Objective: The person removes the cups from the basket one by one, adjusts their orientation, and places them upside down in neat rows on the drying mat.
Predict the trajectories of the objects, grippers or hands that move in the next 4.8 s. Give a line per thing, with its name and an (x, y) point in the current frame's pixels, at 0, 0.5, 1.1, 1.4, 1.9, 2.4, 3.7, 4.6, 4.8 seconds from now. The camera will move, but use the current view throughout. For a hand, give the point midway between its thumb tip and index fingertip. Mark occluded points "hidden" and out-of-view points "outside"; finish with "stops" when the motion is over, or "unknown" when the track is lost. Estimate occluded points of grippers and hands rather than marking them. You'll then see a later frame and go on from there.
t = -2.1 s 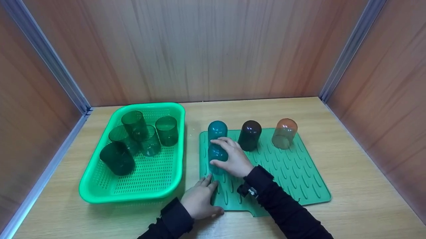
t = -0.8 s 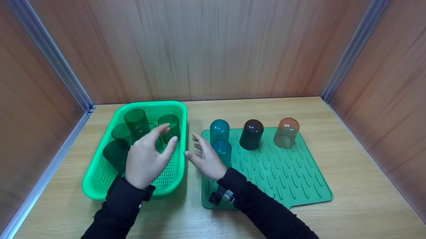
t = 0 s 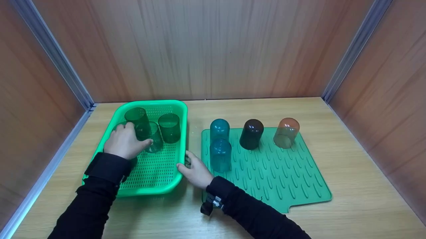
dark smoky plastic cup: (121, 153) (121, 153) (129, 155) (133, 155) (145, 147) (167, 133) (198, 137) (216, 139) (221, 139)
left hand: (139, 133) (132, 144) (124, 144) (127, 145) (133, 140) (154, 133) (181, 141) (200, 148) (203, 149)
right hand: (177, 156) (177, 156) (176, 156) (176, 157) (175, 157) (176, 157) (194, 153) (230, 131) (234, 130)

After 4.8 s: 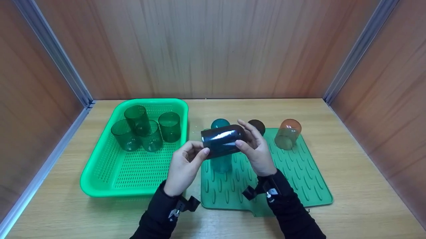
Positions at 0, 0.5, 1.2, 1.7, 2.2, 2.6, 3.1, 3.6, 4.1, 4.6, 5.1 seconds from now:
dark smoky plastic cup: (224, 141) (236, 136) (259, 142) (260, 151) (256, 155) stops
left hand: (204, 149) (217, 153) (224, 193) (220, 203) (220, 203) (221, 202) (217, 163) (194, 132) (190, 120) (180, 112) (173, 126)
right hand: (236, 131) (249, 127) (261, 132) (255, 142) (251, 146) (250, 143) (237, 139) (207, 152) (181, 155) (172, 161) (174, 160)

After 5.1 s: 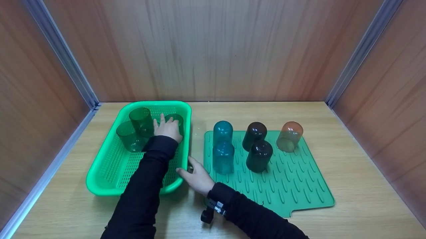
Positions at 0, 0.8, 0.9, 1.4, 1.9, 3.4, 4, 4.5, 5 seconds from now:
amber plastic cup: (175, 126) (171, 126) (171, 123) (179, 116) (198, 123) (202, 132) (215, 137) (226, 140) (233, 141)
left hand: (176, 128) (174, 126) (175, 123) (180, 116) (192, 121) (189, 134) (202, 140) (214, 145) (222, 147)
right hand: (177, 161) (176, 161) (176, 161) (176, 161) (178, 162) (188, 157) (233, 135) (239, 133) (246, 132)

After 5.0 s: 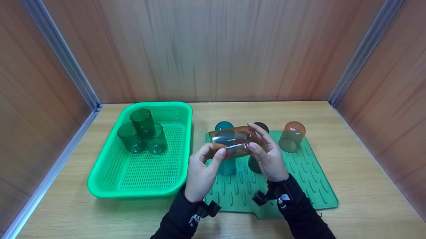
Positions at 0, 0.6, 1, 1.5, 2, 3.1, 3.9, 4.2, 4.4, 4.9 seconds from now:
amber plastic cup: (234, 142) (273, 126) (289, 123) (288, 125) (301, 133) (299, 157) stops
left hand: (223, 148) (232, 160) (231, 182) (225, 196) (226, 197) (226, 198) (226, 196) (228, 186) (226, 170) (198, 125)
right hand: (247, 133) (287, 122) (303, 120) (302, 121) (308, 125) (295, 147) (291, 136) (276, 137) (264, 139) (225, 146)

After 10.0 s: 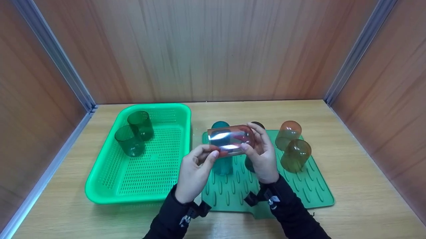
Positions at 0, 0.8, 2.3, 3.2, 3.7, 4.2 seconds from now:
pale pink clear plastic cup: (231, 140) (247, 141) (223, 183) stops
left hand: (215, 151) (218, 173) (204, 193) (209, 177) (182, 128) (167, 114)
right hand: (243, 134) (253, 134) (210, 179) (210, 174) (196, 161) (182, 166)

